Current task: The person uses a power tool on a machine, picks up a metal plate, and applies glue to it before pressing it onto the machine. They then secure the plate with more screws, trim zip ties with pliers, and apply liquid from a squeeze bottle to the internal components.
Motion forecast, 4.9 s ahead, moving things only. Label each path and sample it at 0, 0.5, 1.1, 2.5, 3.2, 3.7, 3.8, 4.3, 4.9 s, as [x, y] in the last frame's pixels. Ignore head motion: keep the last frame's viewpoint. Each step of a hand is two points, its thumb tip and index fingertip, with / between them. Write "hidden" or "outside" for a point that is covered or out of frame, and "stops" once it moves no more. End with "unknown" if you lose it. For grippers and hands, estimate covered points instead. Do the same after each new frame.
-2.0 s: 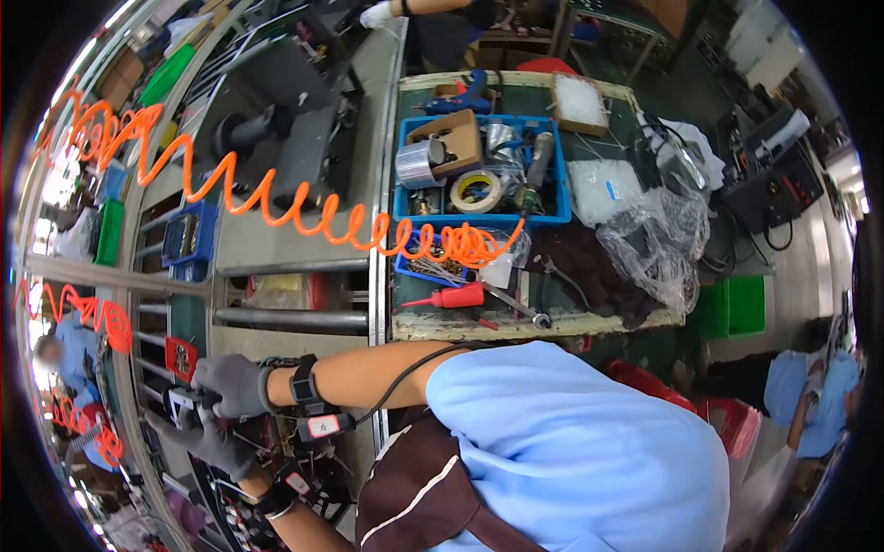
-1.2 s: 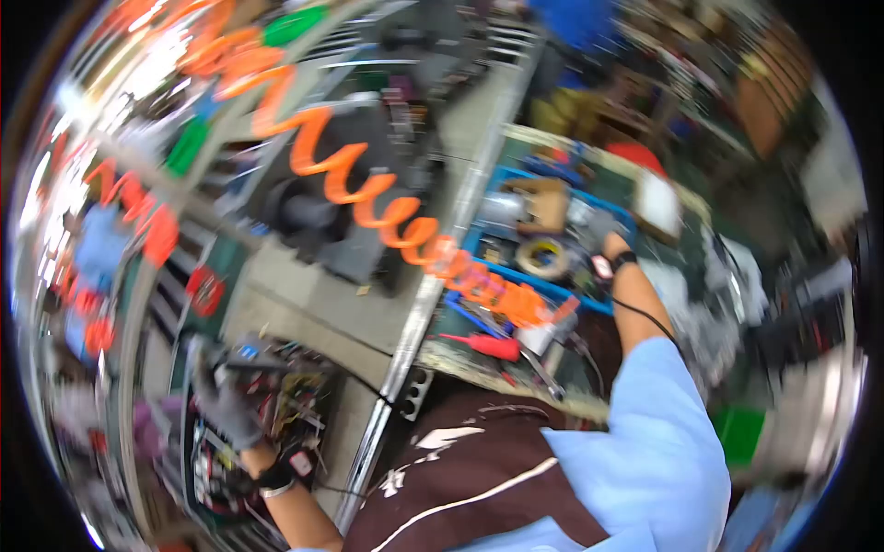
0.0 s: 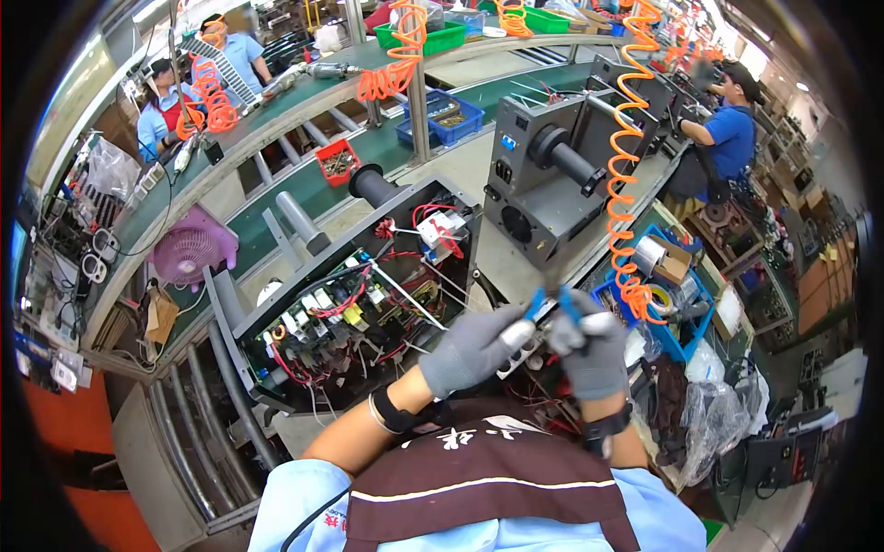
blue-handled pliers: [552, 294] [502, 312] [471, 253] [438, 256] [430, 243] [441, 247] [456, 280] hidden hidden
left hand: [527, 333]/[530, 316] [458, 354]/[447, 374] [421, 341]/[423, 339] [422, 352]/[423, 340] [420, 366]/[435, 342] [429, 374]/[443, 350] [432, 381]/[447, 359] [460, 385]/[467, 359] [206, 400]/[194, 384]
right hand: [594, 323]/[565, 297] [479, 327]/[468, 312] [440, 249]/[439, 259] [446, 266]/[435, 248] [421, 244]/[425, 252] [429, 258]/[430, 271] [448, 294]/[446, 289] [678, 327]/[678, 338] [689, 336]/[691, 332]

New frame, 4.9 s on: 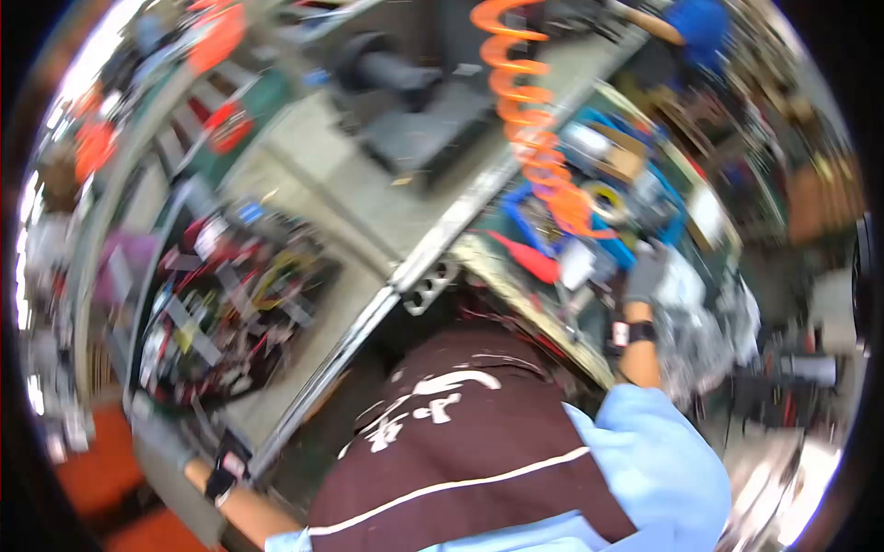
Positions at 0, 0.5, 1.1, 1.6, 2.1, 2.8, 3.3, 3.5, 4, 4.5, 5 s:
black-handled cutting pliers: [600, 310] [600, 310] [445, 334] [296, 348] [275, 319] [280, 330] [284, 337] [295, 348] [282, 359] [293, 373] [284, 371]
bunch of white zip tie offcuts: hidden hidden hidden hidden hidden [280, 371] [280, 367] [272, 368] [250, 375] [257, 388] [274, 391]
left hand: [132, 398]/[128, 386] [125, 407]/[120, 403] [150, 441]/[132, 436] [243, 357]/[265, 356] [250, 336]/[260, 334] [267, 362]/[275, 351] [264, 350]/[265, 346] [268, 360]/[268, 362] [243, 367]/[250, 380] [257, 387]/[265, 388] [264, 378]/[265, 374]
right hand: [645, 250]/[648, 245] [587, 320]/[618, 317] [603, 367]/[594, 347] [300, 365]/[292, 331] [279, 333]/[270, 312] [293, 345]/[281, 330] [294, 343]/[281, 330] [299, 359]/[284, 340] [288, 381]/[275, 360] stops

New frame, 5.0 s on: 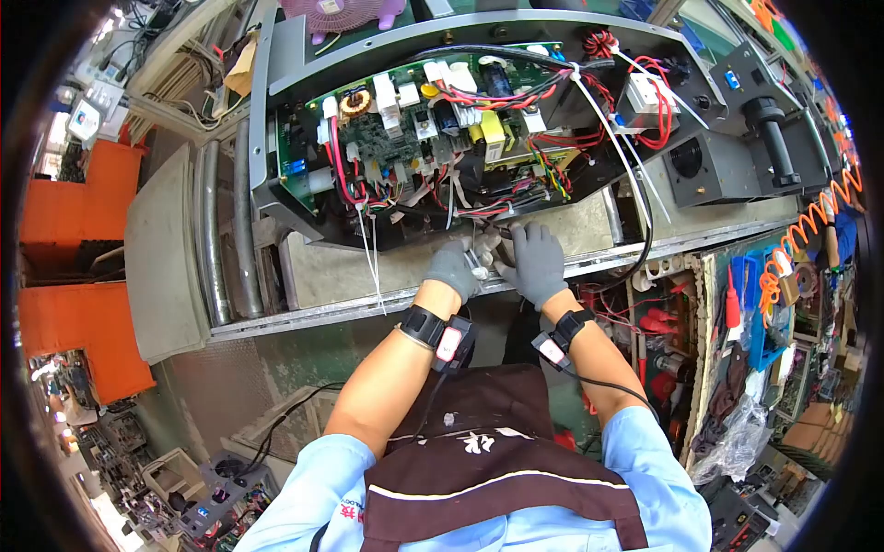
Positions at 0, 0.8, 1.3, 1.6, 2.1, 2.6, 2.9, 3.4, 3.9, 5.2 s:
black-handled cutting pliers: [503, 247] [498, 243] [503, 250] [497, 248] [494, 242] [430, 257] [416, 250] [420, 224] [426, 248] [478, 249]
bunch of white zip tie offcuts: [472, 261] hidden hidden hidden hidden [385, 297] [366, 254] [377, 285] [358, 267] [454, 199]
left hand: [467, 237]/[478, 234] [470, 225]/[475, 237] [475, 233]/[471, 246] [472, 238]/[471, 249] [473, 239]/[482, 250] [359, 262]/[391, 267] [380, 248]/[397, 247] [371, 253]/[399, 240] [366, 254]/[382, 258] [460, 198]/[449, 207]
right hand: [504, 265]/[516, 231] [506, 263]/[515, 229] [510, 269]/[517, 234] [504, 268]/[513, 234] [508, 265]/[511, 234] [434, 278]/[445, 236] [411, 263]/[419, 220] [441, 261]/[439, 220] [435, 269]/[439, 227] [466, 280]/[489, 245]

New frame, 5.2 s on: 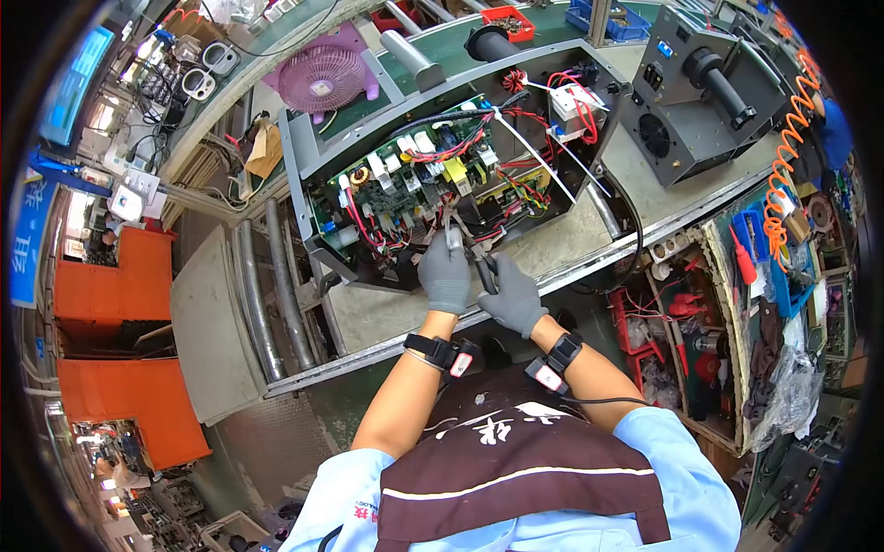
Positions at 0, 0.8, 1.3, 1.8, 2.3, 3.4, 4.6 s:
black-handled cutting pliers: [483, 269] [471, 232] [472, 222] [476, 217] [532, 187] [561, 207] hidden
bunch of white zip tie offcuts: [453, 232] [451, 225] [433, 227] [429, 225] [468, 231] [504, 195] [531, 122]
left hand: [457, 230]/[452, 240] [455, 222]/[449, 218] [442, 222]/[443, 224] [439, 220]/[441, 224] [479, 213]/[499, 223] [519, 178]/[537, 190] [544, 101]/[567, 103]
right hand: [479, 296]/[493, 264] [481, 247]/[484, 206] [489, 240]/[488, 202] [497, 243]/[492, 208] [527, 211]/[552, 159] [548, 228]/[572, 185] [532, 180]/[552, 144]

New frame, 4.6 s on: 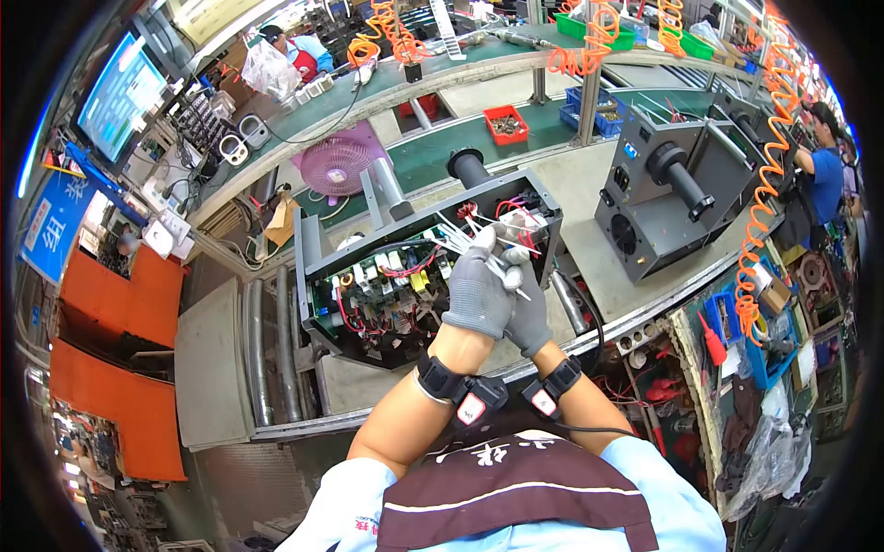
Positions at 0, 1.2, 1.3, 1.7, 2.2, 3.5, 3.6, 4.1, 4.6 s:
black-handled cutting pliers: hidden [506, 261] [515, 284] [498, 321] [506, 282] [571, 352] [576, 365] [593, 394] [606, 420]
bunch of white zip tie offcuts: [472, 248] [464, 276] [451, 304] [428, 336] [449, 296] [361, 434] [356, 448] [417, 429] hidden
left hand: [484, 231]/[502, 232] [486, 276]/[499, 278] [472, 308]/[481, 307] [446, 331]/[461, 338] [465, 281]/[474, 300] [364, 421]/[375, 423] [356, 435]/[365, 434] [422, 432]/[429, 433] [390, 438]/[387, 446]
right hand: [482, 290]/[505, 258] [485, 287]/[503, 263] [499, 306]/[514, 277] [495, 339]/[512, 305] [497, 326]/[503, 298] [564, 374]/[565, 347] [572, 387]/[571, 363] [627, 432]/[628, 415] [601, 439]/[608, 427]

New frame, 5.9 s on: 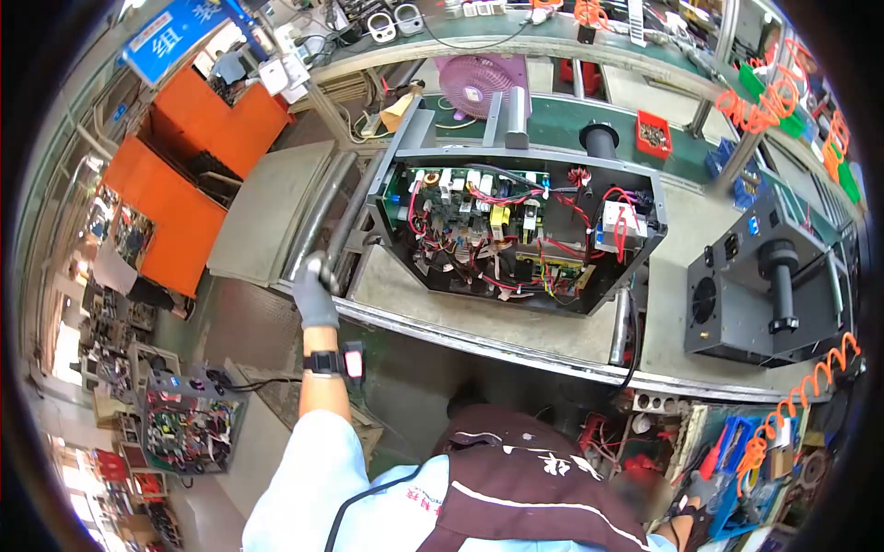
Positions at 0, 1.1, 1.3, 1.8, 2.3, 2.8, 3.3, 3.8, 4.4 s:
red squeeze bottle: [711, 460] [444, 110] [438, 104] [452, 102] [560, 102] [503, 101] [493, 103] [593, 140] [590, 121]
left hand: [315, 257]/[323, 254] [409, 186]/[405, 149] [414, 187]/[408, 150] [412, 190]/[412, 148] [408, 193]/[408, 150] [400, 192]/[403, 149] [395, 192]/[400, 150] [395, 192]/[396, 151] [388, 194]/[395, 153]
right hand: [697, 474]/[710, 473] [447, 103]/[483, 95] [430, 101]/[460, 87] [440, 99]/[472, 85] [596, 71]/[588, 83] [495, 90]/[524, 80] [469, 103]/[507, 87] [636, 132]/[623, 135] [583, 114]/[610, 111]

